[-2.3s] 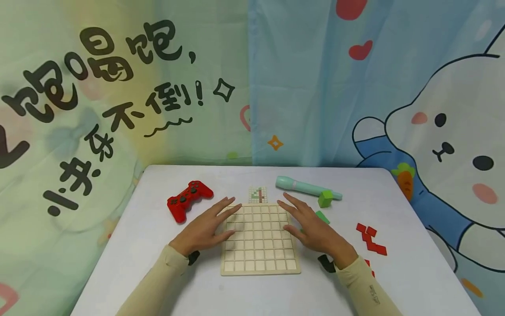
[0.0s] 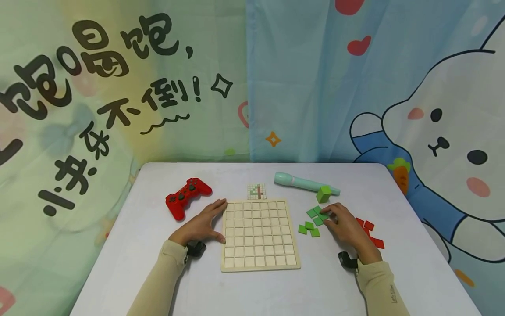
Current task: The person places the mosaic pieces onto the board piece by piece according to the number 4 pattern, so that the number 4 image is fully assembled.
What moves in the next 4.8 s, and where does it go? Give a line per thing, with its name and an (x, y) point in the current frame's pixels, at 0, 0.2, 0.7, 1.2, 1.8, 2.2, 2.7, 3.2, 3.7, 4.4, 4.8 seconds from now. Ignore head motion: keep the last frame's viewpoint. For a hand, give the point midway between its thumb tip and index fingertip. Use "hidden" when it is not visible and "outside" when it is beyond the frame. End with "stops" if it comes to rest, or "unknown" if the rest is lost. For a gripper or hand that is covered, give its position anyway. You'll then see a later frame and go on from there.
dark green square tile: (323, 216) (323, 217) (325, 218) (325, 218) (307, 207) (270, 206) (263, 206) stops
right hand: (326, 216) (327, 216) (329, 217) (329, 217) (311, 208) (275, 205) (268, 205) (313, 195) (321, 207) (323, 210) (319, 206)

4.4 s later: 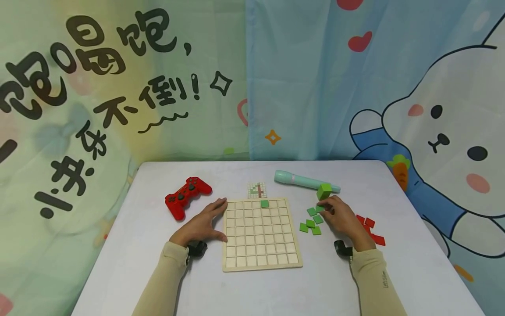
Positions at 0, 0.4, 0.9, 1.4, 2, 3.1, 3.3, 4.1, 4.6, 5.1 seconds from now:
dark green square tile: (320, 209) (318, 205) (278, 204) (259, 212) stops
lime green square tile: (310, 224) (310, 224) (310, 224) (310, 224) (310, 224) (310, 224) (310, 224) (307, 220) (267, 215) (248, 219)
right hand: (324, 207) (320, 204) (283, 205) (264, 211) (262, 213) (317, 214) (315, 219) (310, 218) (272, 214) (253, 219)

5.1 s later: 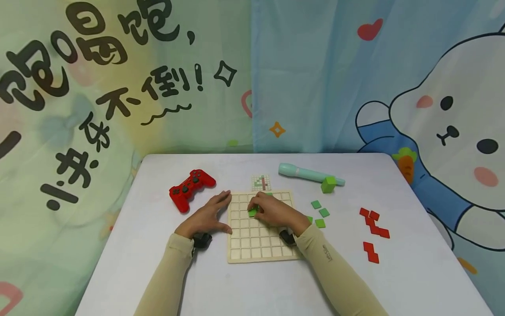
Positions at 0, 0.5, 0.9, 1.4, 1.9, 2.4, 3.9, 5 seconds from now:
lime green square tile: (320, 223) (320, 223) (320, 223) (320, 223) (320, 223) (321, 223) (279, 214) (244, 223)
right hand: (258, 213) (258, 213) (258, 215) (297, 199) (325, 218) (325, 222) (284, 215) (250, 223)

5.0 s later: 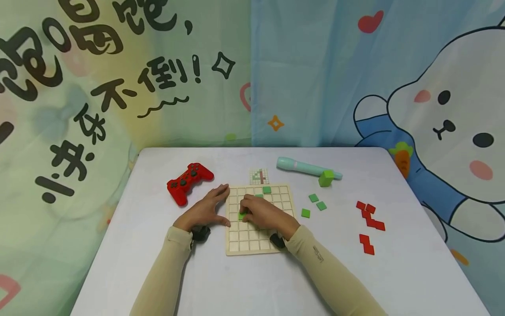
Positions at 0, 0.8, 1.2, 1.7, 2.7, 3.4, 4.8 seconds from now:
dark green square tile: (321, 205) (321, 205) (322, 206) (322, 206) (247, 224) stops
right hand: (248, 217) (327, 195) (328, 202) (328, 206) (255, 223) (249, 226) (317, 204)

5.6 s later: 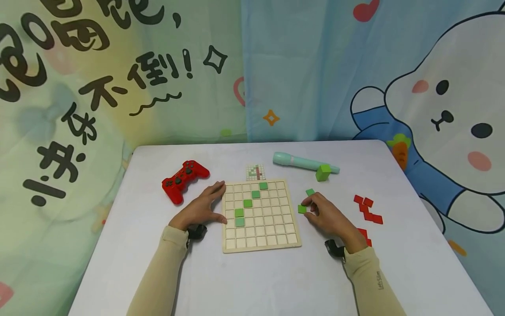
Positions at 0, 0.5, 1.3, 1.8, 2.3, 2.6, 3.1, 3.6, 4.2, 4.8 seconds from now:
lime green square tile: (302, 209) (283, 210) (249, 222) stops
dark green square tile: (310, 192) (310, 192) (310, 192) (310, 192) (310, 192) (311, 193) (310, 193) (284, 205) (260, 220) (258, 220)
right hand: (308, 209) (289, 209) (255, 221) (255, 219) (310, 182) (318, 188) (317, 192) (291, 204) (268, 218) (267, 219)

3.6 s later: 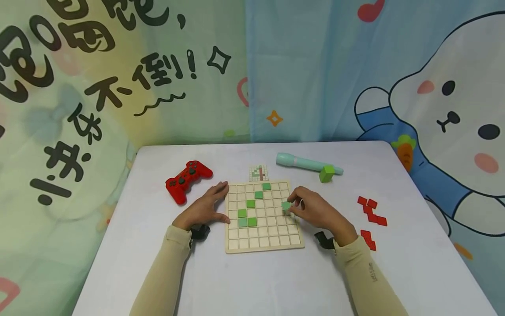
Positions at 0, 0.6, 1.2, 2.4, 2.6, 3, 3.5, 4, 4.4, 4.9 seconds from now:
dark green square tile: (287, 205) (263, 221) stops
red square tile: (382, 221) (382, 221) (382, 221) (382, 221) (382, 221) (382, 220) (383, 221) (383, 215) (336, 195) (275, 193)
right hand: (295, 205) (271, 219) (270, 220) (393, 213) (388, 217) (385, 219) (383, 220) (381, 214) (339, 197) (281, 192)

